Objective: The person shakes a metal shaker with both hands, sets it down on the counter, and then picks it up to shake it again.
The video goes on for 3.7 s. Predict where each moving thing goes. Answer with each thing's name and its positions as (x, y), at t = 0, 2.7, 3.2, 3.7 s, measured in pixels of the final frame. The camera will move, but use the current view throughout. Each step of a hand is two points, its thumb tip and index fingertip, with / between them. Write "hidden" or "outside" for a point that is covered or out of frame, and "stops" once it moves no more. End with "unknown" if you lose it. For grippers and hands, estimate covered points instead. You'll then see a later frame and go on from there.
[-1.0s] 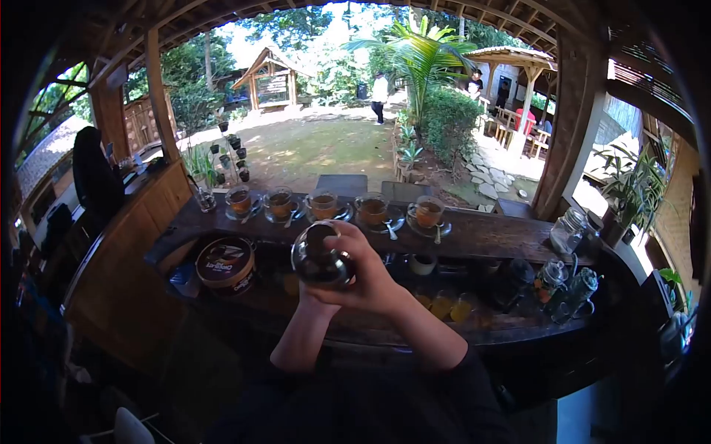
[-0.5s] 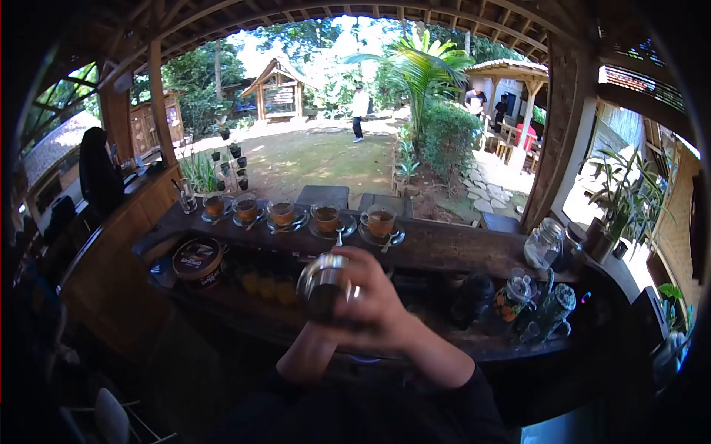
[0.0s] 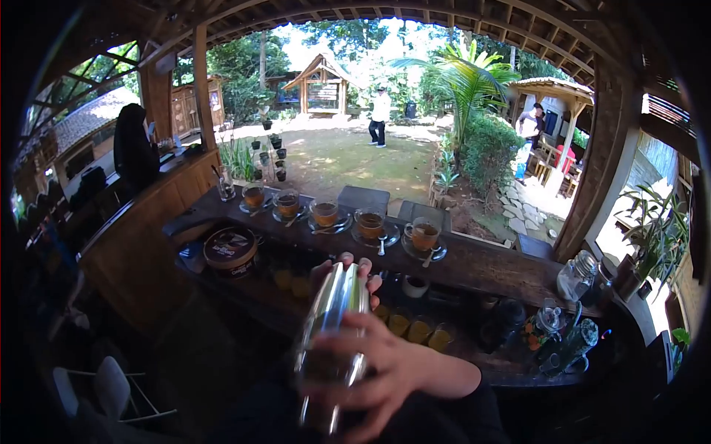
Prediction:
metal cocktail shaker: (334, 333) (256, 313) (245, 257) (276, 230)
left hand: (323, 262)/(347, 262) (246, 251)/(265, 247) (258, 230)/(273, 225) (278, 237)/(290, 232)
right hand: (341, 403)/(336, 430) (269, 363)/(245, 371) (237, 285)/(221, 269) (255, 267)/(248, 231)

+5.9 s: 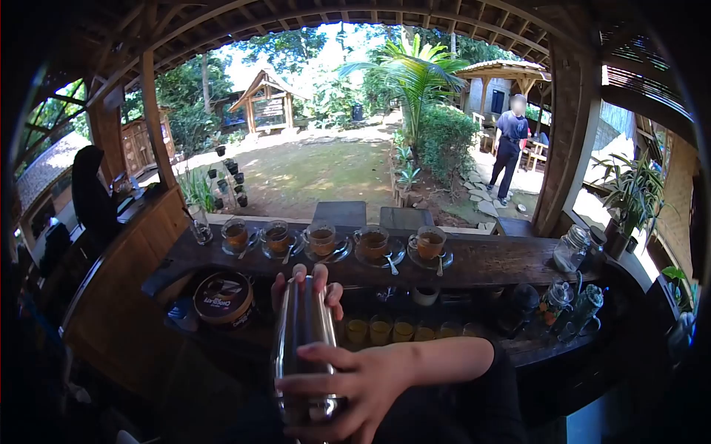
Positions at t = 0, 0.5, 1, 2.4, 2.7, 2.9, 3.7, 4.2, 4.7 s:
metal cocktail shaker: (306, 350) (342, 312) (430, 283) (376, 312) (305, 283) (274, 347) (317, 413) (402, 423) (387, 360)
left hand: (276, 274)/(297, 277) (338, 253)/(356, 254) (411, 280)/(428, 275) (358, 298)/(365, 296) (298, 294)/(312, 285) (265, 294)/(280, 286) (278, 327)/(299, 328) (343, 360)/(364, 352) (355, 351)/(363, 345)
right hand: (329, 403)/(319, 437) (351, 361)/(341, 369) (432, 321)/(456, 273) (373, 366)/(390, 344) (294, 328)/(295, 278) (291, 394)/(265, 393) outside outside (420, 413)/(427, 400)

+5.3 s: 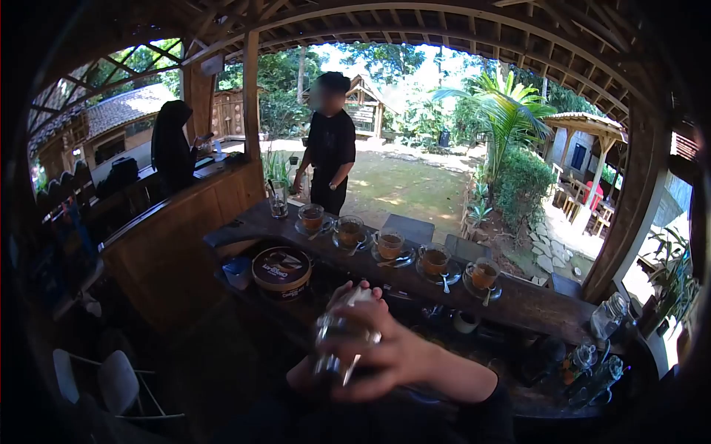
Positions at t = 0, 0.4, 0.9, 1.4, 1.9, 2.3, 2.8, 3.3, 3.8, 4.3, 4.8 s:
metal cocktail shaker: (345, 333) (321, 301) (341, 355) (435, 380) (455, 330) (401, 298) (326, 312) (331, 367) (368, 383) (335, 342) (254, 361)
left hand: (341, 285)/(355, 282) (319, 274)/(339, 266) (342, 277)/(360, 279) (407, 323)/(430, 322) (422, 331)/(442, 324) (382, 300)/(398, 295) (314, 270)/(333, 264) (300, 289)/(319, 285) (337, 366)/(355, 348) (310, 330)/(331, 321) (240, 291)/(256, 286)
right hand: (349, 367)/(340, 357) (318, 335)/(314, 307) (349, 408)/(331, 413) (452, 437)/(457, 426) (454, 390)/(472, 349) (393, 350)/(410, 300) (322, 347)/(304, 315) (349, 400)/(338, 415) (386, 424)/(378, 406) (340, 398)/(333, 364) (254, 407)/(233, 401)

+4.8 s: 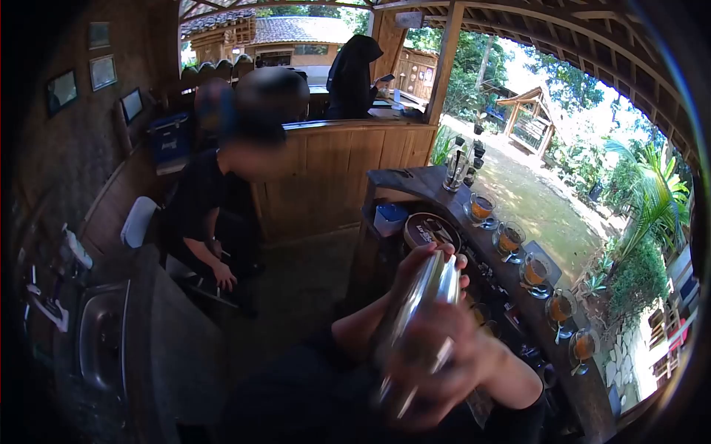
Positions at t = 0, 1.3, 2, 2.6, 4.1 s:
metal cocktail shaker: (421, 324) outside (411, 403) (434, 293) outside
left hand: (428, 246)/(449, 250) (408, 441)/outside (413, 303)/(441, 304) (439, 251)/(460, 255) (548, 375)/(568, 383)

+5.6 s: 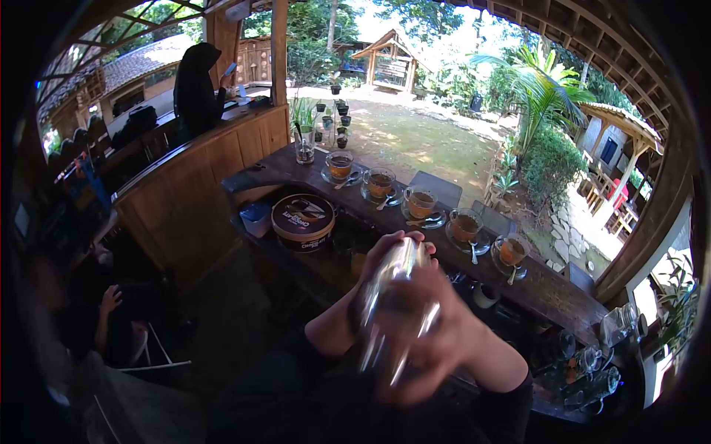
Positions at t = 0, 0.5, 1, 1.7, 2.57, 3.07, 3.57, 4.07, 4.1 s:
metal cocktail shaker: (397, 304) (564, 395) (623, 364) (625, 382) (472, 248) (349, 259) (368, 376) outside outside
left hand: (396, 237)/(420, 239) (559, 301)/(572, 301) (615, 331)/(618, 343) (628, 320)/(633, 318) (446, 194)/(468, 202) (355, 259)/(375, 250) (375, 352)/(382, 324) (366, 377)/(402, 380) (367, 362)/(400, 363)
right hand: (387, 325)/(395, 305) (571, 412)/(598, 354) (607, 392)/(641, 376) (616, 327)/(653, 327) (436, 278)/(467, 226) (338, 353)/(318, 346) (386, 414)/(367, 426) outside outside

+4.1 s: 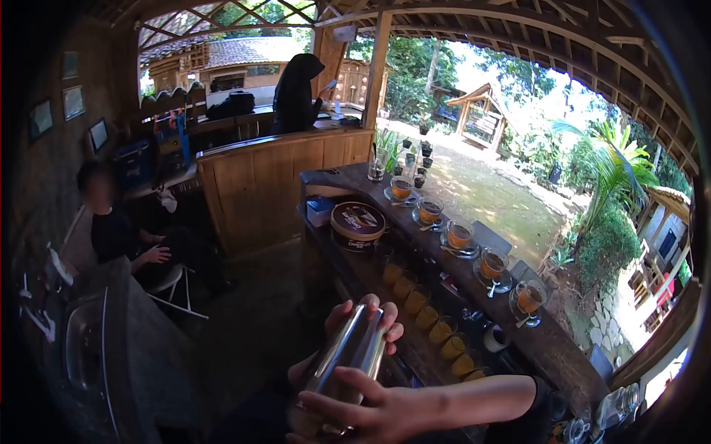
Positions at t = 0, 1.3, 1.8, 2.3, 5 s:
metal cocktail shaker: (343, 370) (375, 239) (437, 255) (447, 321) (366, 273)
left hand: (354, 294)/(376, 302) (396, 226)/(412, 230) (431, 259)/(447, 257) (446, 294)/(463, 296) (396, 219)/(417, 227)
right hand: (338, 422)/(309, 428) (361, 264)/(368, 227) (413, 294)/(418, 255) (438, 366)/(447, 349) (351, 309)/(323, 316)

